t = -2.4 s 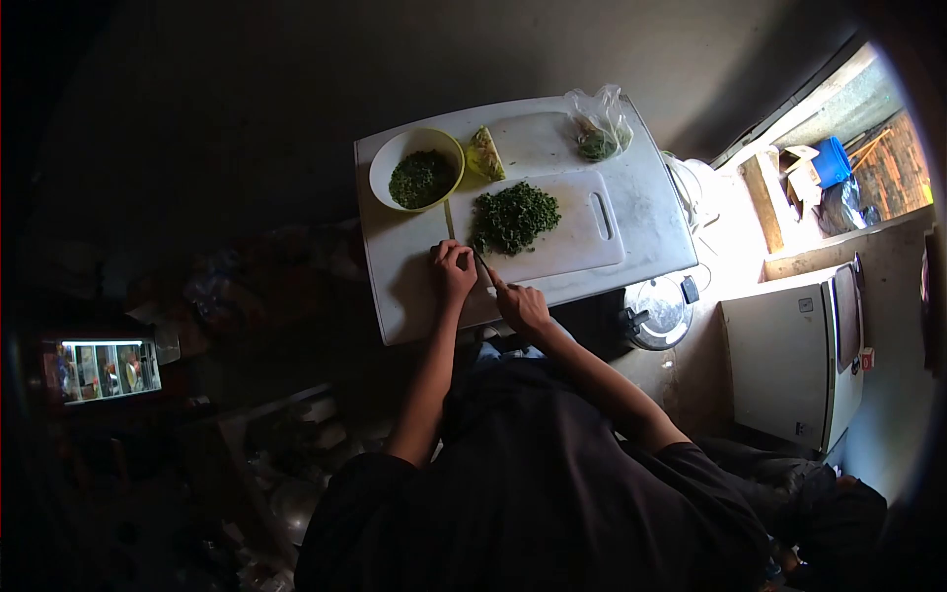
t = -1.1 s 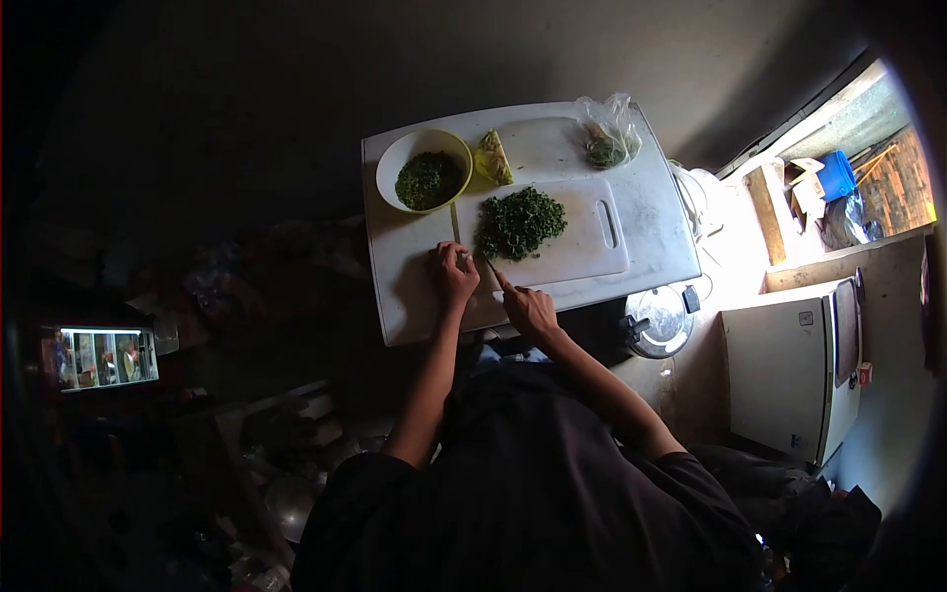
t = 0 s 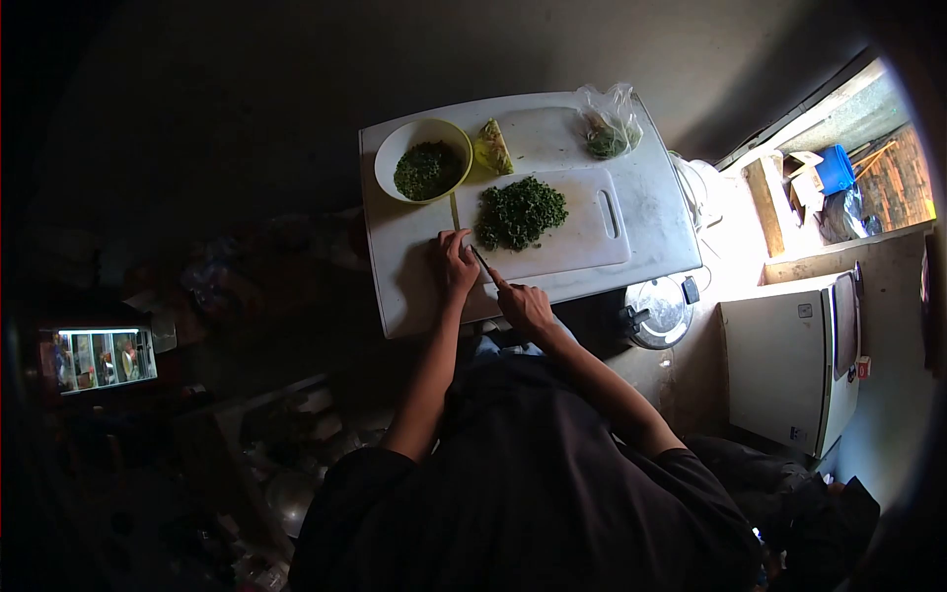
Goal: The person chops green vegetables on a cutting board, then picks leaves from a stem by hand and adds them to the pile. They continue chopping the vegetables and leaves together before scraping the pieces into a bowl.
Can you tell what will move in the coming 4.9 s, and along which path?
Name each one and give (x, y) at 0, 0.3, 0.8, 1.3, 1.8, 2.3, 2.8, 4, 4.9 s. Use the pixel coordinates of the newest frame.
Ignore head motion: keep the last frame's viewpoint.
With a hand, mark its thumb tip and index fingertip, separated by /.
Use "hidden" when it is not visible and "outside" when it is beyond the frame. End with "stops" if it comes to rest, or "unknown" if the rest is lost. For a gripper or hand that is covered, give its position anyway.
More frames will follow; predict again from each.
kitchen knife: (485, 265) (496, 258) (501, 255) (486, 261) (526, 244) (572, 217) (564, 198) (547, 257) (536, 256)
left hand: (467, 245)/(467, 229) (467, 245)/(467, 224) (472, 238)/(466, 233) (468, 236)/(466, 235) (477, 237)/(468, 234) (494, 234)/(476, 221) (519, 212)/(490, 188) (546, 222)/(524, 187) (535, 219)/(520, 186)
right hand: (505, 294)/(492, 265) (510, 282)/(500, 254) (510, 279)/(501, 250) (504, 288)/(493, 257) (532, 262)/(534, 243) (580, 237)/(582, 224) (574, 214)/(573, 202) (537, 241)/(538, 232) (529, 242)/(527, 227)

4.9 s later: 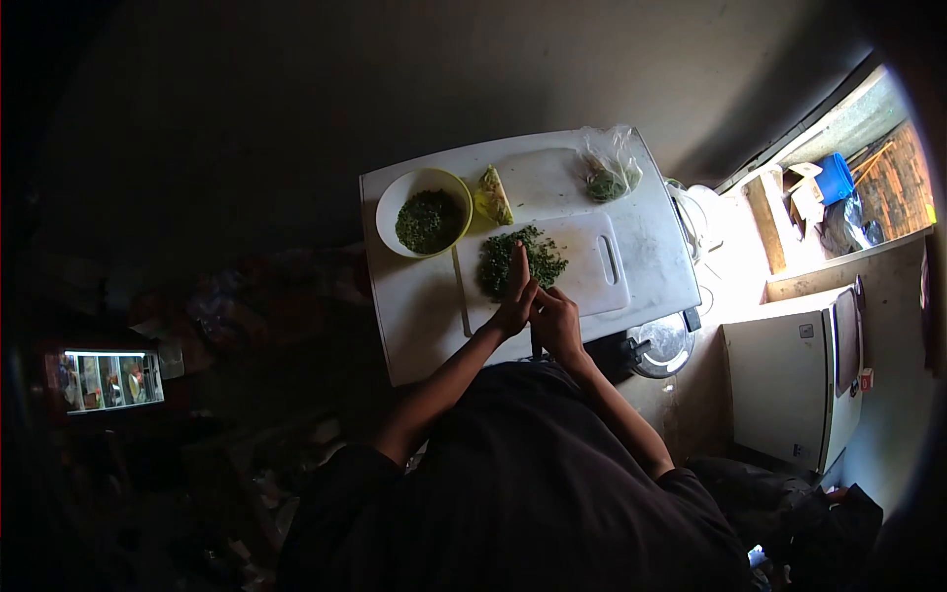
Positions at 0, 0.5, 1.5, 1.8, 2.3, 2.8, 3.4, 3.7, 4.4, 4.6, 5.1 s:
kitchen knife: (536, 314) (472, 259) (449, 244) (450, 248) (440, 273) (522, 276) (559, 236) (548, 256) (561, 265) (549, 270) (539, 280)
yellow and white bowl: (423, 213) (423, 213) (422, 213) (422, 215) (416, 242) (417, 250) stops
pile of chopped greens: (524, 262) (516, 257) (516, 257) (516, 257) (516, 257) (516, 257) (534, 264) (534, 269) (541, 272) (534, 268) (523, 264)
left hand: (534, 278)/(519, 241) (455, 214)/(438, 168) (444, 246)/(419, 223) (438, 257)/(427, 242) (424, 290)/(419, 279) (503, 305)/(479, 270) (529, 262)/(490, 226) (535, 269)/(505, 232) (542, 269)/(523, 235) stops
right hand: (529, 300)/(527, 285) (463, 239)/(462, 222) (456, 250)/(453, 232) (456, 253)/(453, 236) (450, 284)/(445, 267) (533, 284)/(532, 272) (574, 249)/(574, 246) (564, 261)/(559, 258) (577, 283)/(575, 282) (557, 290)/(556, 278) (534, 293)/(536, 291)

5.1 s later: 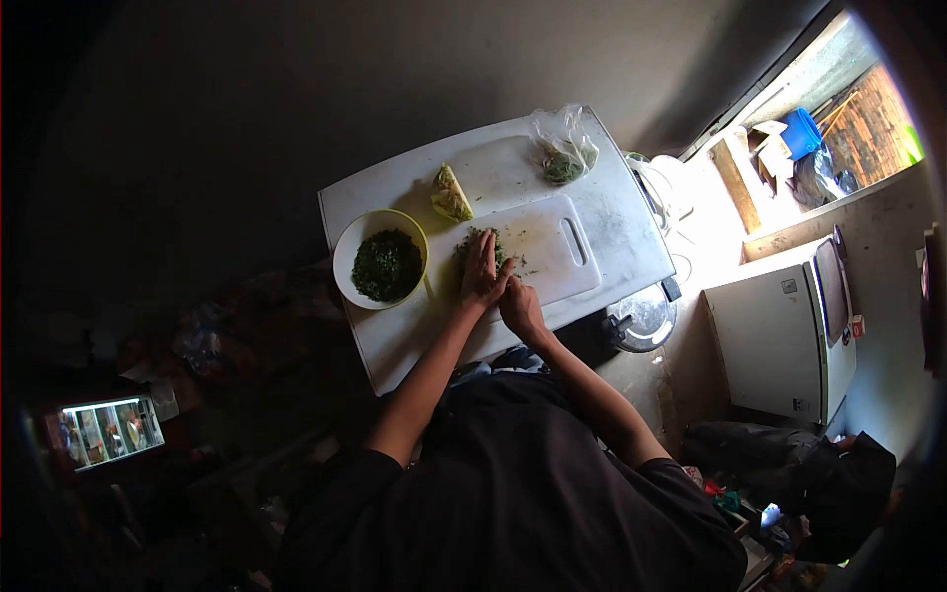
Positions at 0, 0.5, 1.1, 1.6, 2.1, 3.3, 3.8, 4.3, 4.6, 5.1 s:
kitchen knife: (505, 271) hidden hidden hidden (399, 268) (400, 256) (485, 265) (500, 316) (509, 290) (518, 269)
left hand: (512, 259)/(489, 228) (513, 244)/(493, 218) (518, 252)/(495, 224) (466, 235)/(443, 199) (401, 246)/(363, 233) (380, 271)/(370, 242) (389, 255)/(392, 243) (445, 293)/(449, 266) (470, 284)/(445, 259) (482, 273)/(455, 247)
right hand: (501, 285)/(504, 283) (500, 279)/(500, 283) (506, 288)/(505, 292) (463, 270)/(462, 270) (407, 275)/(410, 274) (407, 265)/(409, 252) (502, 284)/(501, 279) (522, 322)/(517, 317) (529, 287)/(518, 285) (542, 268)/(537, 267)

